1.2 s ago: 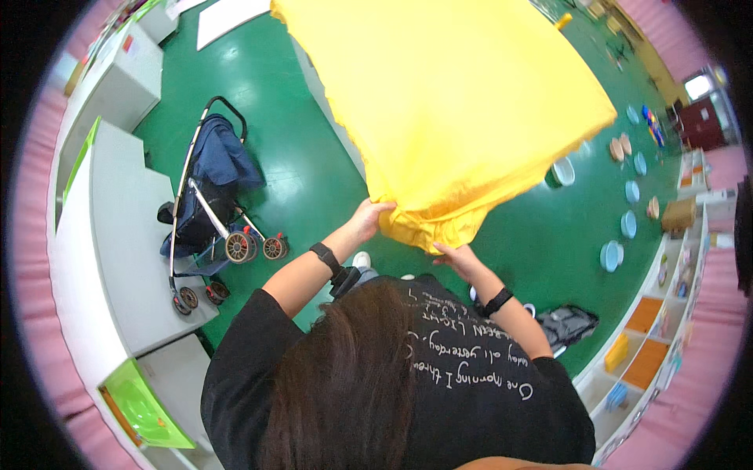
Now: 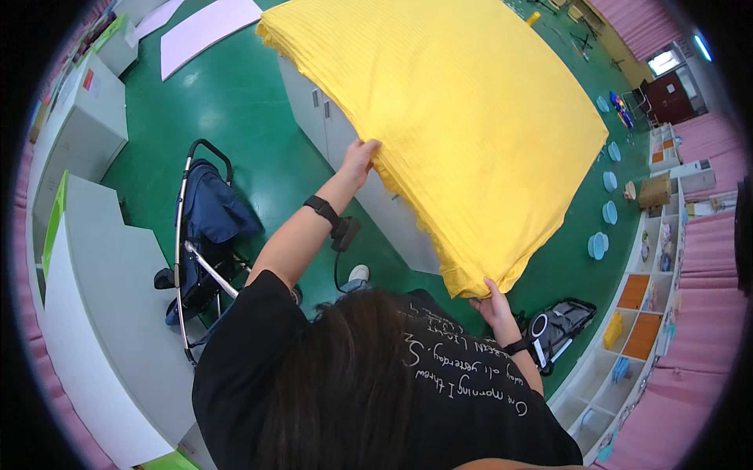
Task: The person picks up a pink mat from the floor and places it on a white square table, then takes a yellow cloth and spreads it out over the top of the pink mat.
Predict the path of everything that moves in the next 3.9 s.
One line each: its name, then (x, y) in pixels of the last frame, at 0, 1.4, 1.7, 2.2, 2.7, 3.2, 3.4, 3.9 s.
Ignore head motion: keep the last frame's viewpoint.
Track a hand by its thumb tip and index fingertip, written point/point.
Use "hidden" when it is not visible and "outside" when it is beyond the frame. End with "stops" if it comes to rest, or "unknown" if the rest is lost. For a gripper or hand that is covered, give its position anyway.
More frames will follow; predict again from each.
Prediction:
yellow cloth: (453, 117) (475, 119) (486, 124) (494, 141) (448, 90) stops
left hand: (379, 140)/(380, 138) (347, 141)/(341, 137) (363, 140)/(342, 126) (482, 254)/(505, 248) (475, 295)/(482, 292) (540, 282)/(540, 278) (546, 262)/(545, 258) (584, 230)/(583, 228)
right hand: (487, 278)/(481, 274) (489, 293)/(492, 286) (490, 294)/(491, 287) (469, 304)/(463, 297) (489, 329)/(486, 327) (535, 347)/(532, 346) (549, 334)/(547, 335) (606, 281)/(604, 280)

